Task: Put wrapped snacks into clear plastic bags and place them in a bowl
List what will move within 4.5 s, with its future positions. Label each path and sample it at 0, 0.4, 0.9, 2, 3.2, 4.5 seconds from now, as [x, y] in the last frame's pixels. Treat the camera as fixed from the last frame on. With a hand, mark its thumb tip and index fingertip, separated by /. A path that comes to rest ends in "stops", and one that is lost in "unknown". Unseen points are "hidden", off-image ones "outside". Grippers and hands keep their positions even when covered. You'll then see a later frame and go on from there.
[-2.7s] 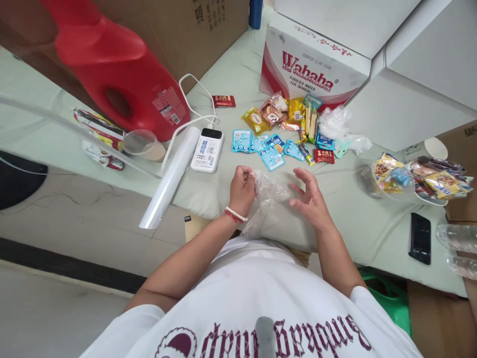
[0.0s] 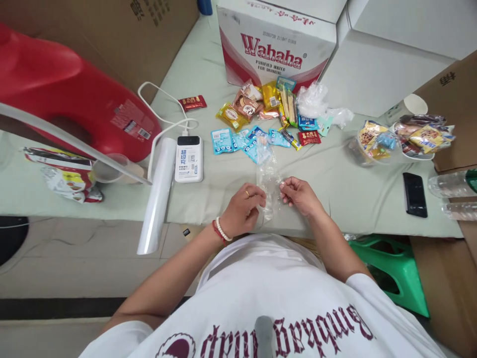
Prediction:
left hand: [258, 209]/[264, 209] [275, 207]/[275, 205] [265, 191]/[270, 202] [250, 182]/[246, 186] [234, 172]/[234, 179] [242, 173]/[239, 165]
right hand: [276, 185]/[284, 189] [278, 183]/[284, 188] [276, 204]/[282, 210] [283, 206]/[282, 210] [289, 180]/[288, 184] [289, 156]/[291, 164]

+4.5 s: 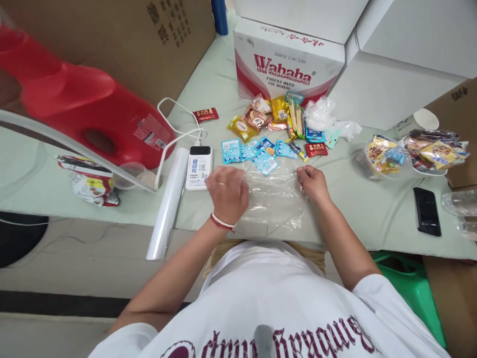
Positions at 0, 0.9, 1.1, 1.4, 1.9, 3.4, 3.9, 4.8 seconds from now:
clear plastic sheet: [274, 197] [283, 198] [282, 195] [283, 196] [281, 214] [271, 211] [264, 212] [271, 212]
green-edged biscuit packet: [297, 119] [297, 119] [295, 113] [312, 115] [277, 196] [267, 195] [268, 193] [269, 201]
left hand: [249, 184]/[247, 176] [255, 201]/[258, 180] [256, 201]/[258, 180] [259, 205]/[257, 180] [264, 216]/[260, 187] [248, 205]/[244, 206] [236, 214]/[224, 211] [245, 217]/[247, 199]
right hand: [296, 168]/[297, 175] [311, 160]/[306, 162] [292, 121]/[303, 123] [311, 125]/[318, 116] [277, 201]/[273, 183] [274, 202]/[264, 183] [278, 200]/[266, 186] [273, 208]/[266, 193]

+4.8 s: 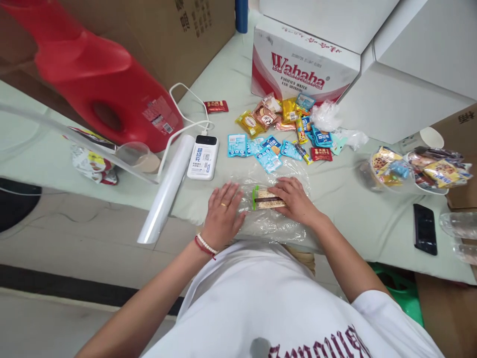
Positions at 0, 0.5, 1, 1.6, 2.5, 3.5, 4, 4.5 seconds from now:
clear plastic sheet: [270, 211] [265, 208] [269, 206] [267, 192] [269, 197] [268, 194] [274, 198] [258, 189]
green-edged biscuit packet: [270, 198] [270, 201] [271, 199] [271, 199] [270, 197] [269, 194] [273, 199] [257, 189]
left hand: [243, 212]/[247, 195] [232, 221]/[243, 210] [235, 229]/[243, 226] [235, 186]/[231, 188] [260, 197]/[268, 193] [263, 195]/[268, 197] [265, 197]/[260, 184] [259, 193]/[254, 191]
right hand: [272, 207]/[267, 191] [278, 214]/[274, 193] [305, 226]/[299, 226] [296, 190]/[300, 194] [276, 188]/[266, 185] [277, 211]/[262, 204] [298, 197]/[298, 197] [267, 193]/[261, 193]

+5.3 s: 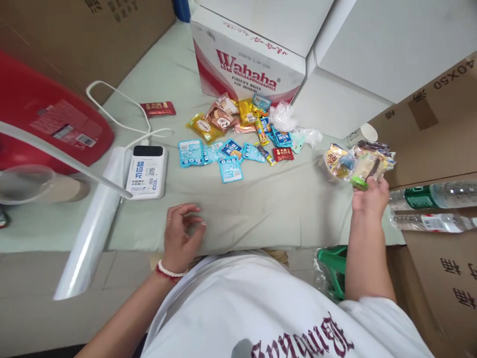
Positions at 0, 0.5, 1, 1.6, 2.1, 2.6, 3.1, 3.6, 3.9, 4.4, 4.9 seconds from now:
clear plastic sheet: [367, 170] [351, 164] [350, 159] [347, 153] [345, 140] stops
green-edged biscuit packet: [367, 170] [352, 164] [350, 159] [348, 153] [346, 140] stops
clear plastic sheet: [312, 137] [312, 137] [312, 137] [312, 137] [312, 137] [295, 156] [270, 182] [246, 214] [244, 212] [233, 211] [245, 212]
clear plastic bowl of snacks: [339, 164] [339, 164] [334, 158] [329, 152] [333, 148] stops
left hand: [206, 221]/[199, 208] [205, 222]/[208, 220] [207, 223]/[211, 221] [207, 225]/[212, 223] [208, 227]/[214, 225] [206, 226]/[213, 224] [225, 218]/[227, 218] [232, 211]/[227, 215] [224, 214]/[225, 221] [203, 202]/[202, 206] [212, 204]/[211, 209]
right hand: [361, 175]/[367, 169] [355, 169]/[350, 175] unknown

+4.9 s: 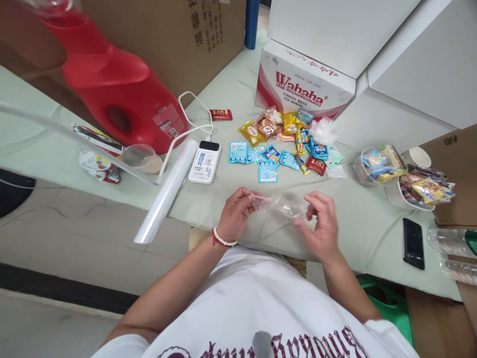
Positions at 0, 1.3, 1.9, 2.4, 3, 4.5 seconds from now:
clear plastic sheet: [284, 207] [276, 208] [253, 196] [258, 189] [266, 197] [266, 209]
left hand: [255, 195]/[252, 200] [269, 197]/[271, 206] [240, 196]/[237, 176] [251, 188]/[253, 183] [247, 183]/[248, 190] [235, 184]/[232, 186]
right hand: [298, 216]/[297, 201] [296, 212]/[288, 209] [281, 196]/[281, 199] [262, 182]/[264, 183] [290, 199]/[287, 200] [285, 188]/[287, 190]

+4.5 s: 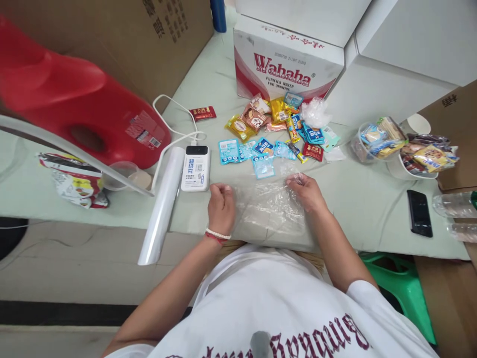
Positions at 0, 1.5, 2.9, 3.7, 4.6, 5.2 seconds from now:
clear plastic sheet: [268, 207] [292, 207] [284, 217] [286, 206] [281, 208] [275, 215]
yellow snack packet: [279, 110] [279, 110] [279, 110] [279, 110] [301, 193] [281, 197]
left hand: [232, 187]/[229, 189] [277, 192]/[276, 185] [276, 200]/[279, 186] [269, 201]/[267, 181] [261, 200]/[259, 181] [249, 241]/[257, 213]
right hand: [285, 181]/[286, 182] [281, 216]/[271, 209] [286, 220]/[277, 202] [285, 129]/[289, 125] [309, 202]/[301, 188] [299, 214]/[294, 191]

